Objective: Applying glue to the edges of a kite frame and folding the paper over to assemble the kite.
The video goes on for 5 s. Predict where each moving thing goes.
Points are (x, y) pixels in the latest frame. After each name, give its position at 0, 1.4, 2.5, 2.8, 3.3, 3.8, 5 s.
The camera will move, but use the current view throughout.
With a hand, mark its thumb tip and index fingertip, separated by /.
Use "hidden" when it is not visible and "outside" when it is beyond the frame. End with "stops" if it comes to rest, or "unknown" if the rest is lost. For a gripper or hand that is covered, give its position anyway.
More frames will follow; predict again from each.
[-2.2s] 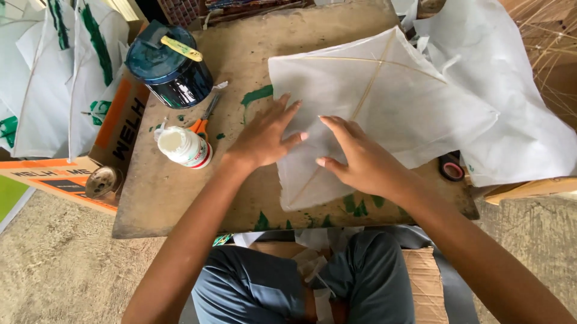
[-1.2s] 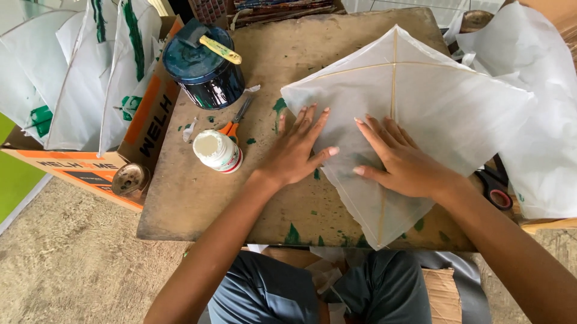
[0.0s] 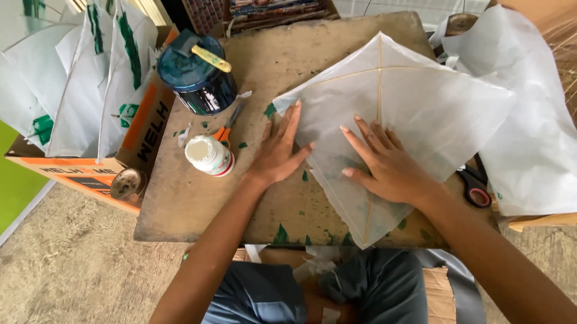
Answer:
white glue jar with red label: (210, 156) (210, 156) (210, 156) (217, 152) (256, 135) (261, 141) (262, 143)
left hand: (313, 144)/(299, 101) (316, 147)/(309, 120) (181, 137)/(187, 120) (202, 132)/(210, 118) (243, 116)/(254, 97) (256, 132)/(263, 109) (253, 132)/(260, 113)
right hand: (345, 174)/(344, 130) (347, 165)/(343, 125) (215, 172)/(197, 149) (236, 175)/(228, 155) (280, 164)/(277, 158) (280, 174)/(270, 148) (267, 187)/(264, 168)

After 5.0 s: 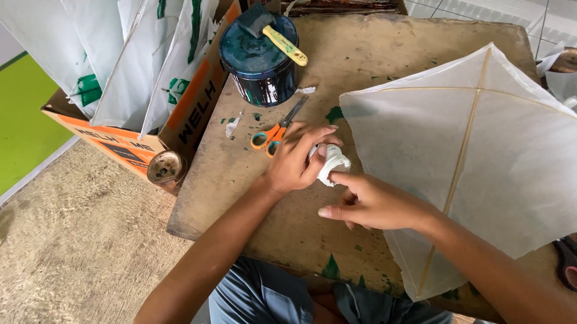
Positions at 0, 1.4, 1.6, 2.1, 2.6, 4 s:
white glue jar with red label: (329, 162) (328, 159) (328, 159) (327, 159) (329, 160) (291, 128)
left hand: (321, 147)/(336, 127) (321, 141)/(332, 121) (321, 141)/(332, 121) (320, 141)/(331, 121) (320, 141)/(331, 121) (248, 115)/(242, 81)
right hand: (325, 214)/(319, 186) (331, 204)/(323, 169) (326, 209)/(321, 175) (329, 210)/(318, 174) (332, 208)/(319, 172) (355, 188)/(354, 140)

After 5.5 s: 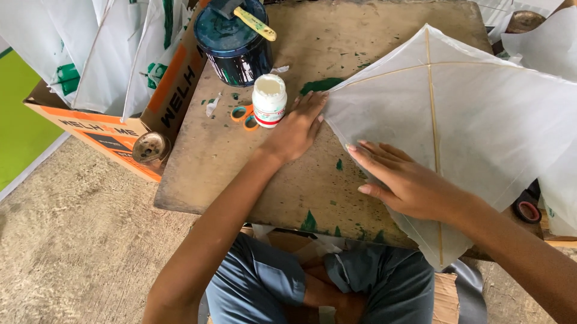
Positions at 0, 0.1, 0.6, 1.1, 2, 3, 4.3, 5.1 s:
white paper kite with bamboo frame: (435, 131) (436, 128) (432, 132) (431, 129) (451, 140) (451, 141) (452, 138) (447, 134)
left hand: (321, 116)/(329, 95) (318, 117)/(327, 97) (306, 116)/(320, 90) (299, 114)/(311, 83) (312, 132)/(324, 124) (311, 136)/(322, 123) (313, 136)/(324, 118) (312, 132)/(325, 100)
right hand: (361, 188)/(347, 145) (361, 189)/(345, 152) (354, 162)/(339, 125) (336, 161)/(324, 125) (330, 159)/(325, 124) (337, 172)/(336, 141) (339, 163)/(332, 131) (363, 169)/(355, 131)

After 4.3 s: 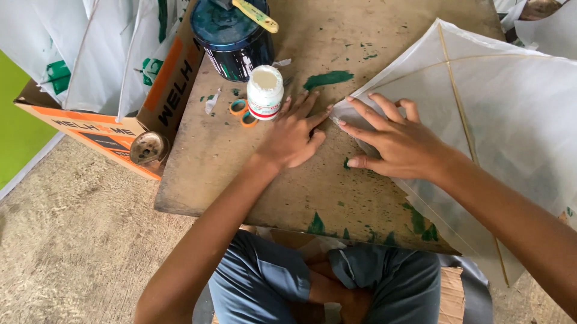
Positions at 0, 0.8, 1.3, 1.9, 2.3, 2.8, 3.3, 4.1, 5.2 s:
white paper kite with bamboo frame: (467, 133) (460, 127) stops
white glue jar with red label: (265, 93) (265, 93) (265, 93) (265, 93) (265, 93) (266, 92) (297, 100) (317, 121) (313, 115)
left hand: (321, 132)/(332, 113) (319, 128)/(333, 95) (321, 129)/(329, 105) (321, 130)/(328, 104) (326, 122)/(334, 99) (233, 85)/(242, 80) (277, 70)/(295, 63) (308, 101)/(319, 82) (300, 94)/(309, 76)
right hand: (348, 161)/(340, 127) (374, 168)/(366, 127) (360, 168)/(350, 135) (370, 187)/(367, 154) (382, 140)/(374, 101) (296, 110)/(278, 78) (306, 135)/(295, 109) (329, 159)/(314, 129) (327, 151)/(311, 123)

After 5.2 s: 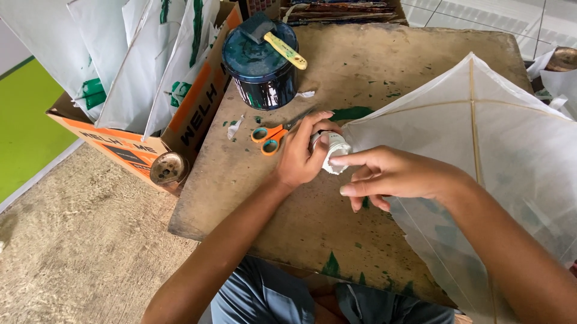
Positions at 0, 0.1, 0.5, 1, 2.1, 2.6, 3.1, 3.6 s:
white glue jar with red label: (332, 151) (332, 152) (332, 153) (332, 151) (338, 152) (345, 152) (334, 148) (327, 138)
left hand: (322, 133)/(332, 116) (324, 135)/(332, 118) (327, 136)/(331, 118) (325, 133)/(329, 118) (333, 137)/(333, 121) (345, 140)/(346, 119) (328, 129)/(332, 117) (312, 119)/(318, 108)
right hand: (346, 195)/(330, 161) (338, 200)/(323, 160) (342, 197)/(327, 168) (340, 195)/(331, 158) (336, 210)/(345, 160) (344, 203)/(352, 172) (347, 204)/(332, 159) (357, 178)/(329, 149)

